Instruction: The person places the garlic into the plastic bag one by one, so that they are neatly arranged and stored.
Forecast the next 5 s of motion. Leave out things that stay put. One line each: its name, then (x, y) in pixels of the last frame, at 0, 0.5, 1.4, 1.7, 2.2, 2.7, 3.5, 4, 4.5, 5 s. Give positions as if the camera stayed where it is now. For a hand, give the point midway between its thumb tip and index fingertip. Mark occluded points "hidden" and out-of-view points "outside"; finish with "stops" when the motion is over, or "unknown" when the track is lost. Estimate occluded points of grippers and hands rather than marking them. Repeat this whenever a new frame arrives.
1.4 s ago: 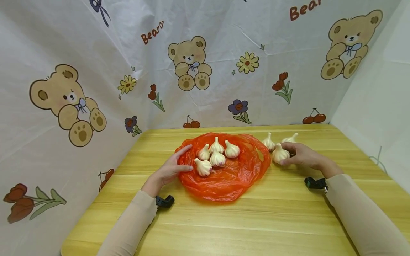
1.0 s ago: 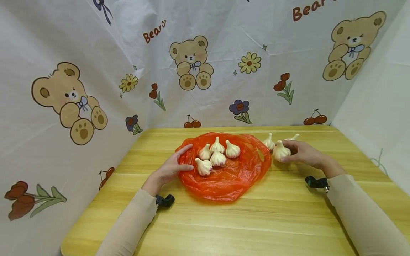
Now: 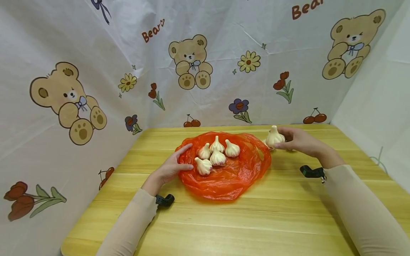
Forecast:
white garlic bulb: (275, 138) (261, 136) (241, 141) (237, 145) (234, 149) (235, 152) (235, 157) stops
right hand: (276, 138) (262, 137) (241, 143) (238, 146) (237, 152) (237, 155) (238, 158) (238, 159) (239, 157) (240, 153)

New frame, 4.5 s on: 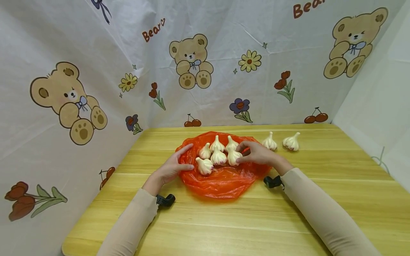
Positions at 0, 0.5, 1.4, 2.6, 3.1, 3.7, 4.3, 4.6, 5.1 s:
right hand: (240, 157) (241, 153) (256, 142) (296, 131) (302, 131) (295, 137) (290, 143) stops

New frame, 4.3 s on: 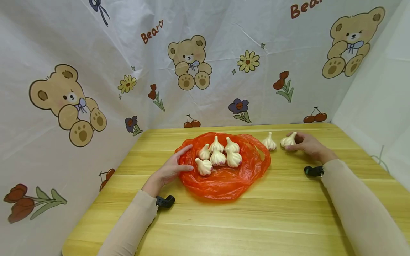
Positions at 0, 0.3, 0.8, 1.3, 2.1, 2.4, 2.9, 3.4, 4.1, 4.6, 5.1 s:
white garlic bulb: (289, 142) (289, 141) (290, 141) (288, 136) (274, 135) (269, 137) (258, 139) (248, 145) (238, 152) (228, 158) (223, 162)
right hand: (289, 142) (289, 143) (290, 142) (289, 138) (275, 136) (269, 138) (258, 142) (248, 148) (238, 154) (229, 161) (224, 165)

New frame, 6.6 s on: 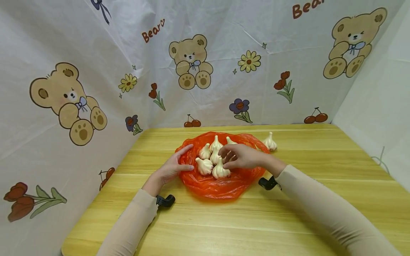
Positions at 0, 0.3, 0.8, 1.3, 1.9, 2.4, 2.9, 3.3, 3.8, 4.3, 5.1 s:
white garlic bulb: (270, 143) (270, 143) (270, 143) (270, 143) (270, 143) (270, 143) (270, 141) (269, 140) (269, 140) (271, 137) (271, 130)
right hand: (224, 163) (227, 159) (240, 149) (258, 138) (274, 130) (273, 133) (270, 139) (268, 141) (269, 141) (270, 138) (270, 131)

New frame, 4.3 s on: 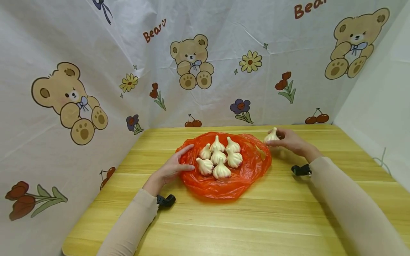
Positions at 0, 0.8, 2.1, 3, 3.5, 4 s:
white garlic bulb: (272, 138) (272, 131) (262, 136) (239, 157) (237, 163) (239, 169)
right hand: (271, 138) (271, 131) (260, 139) (239, 160) (238, 165) (240, 171)

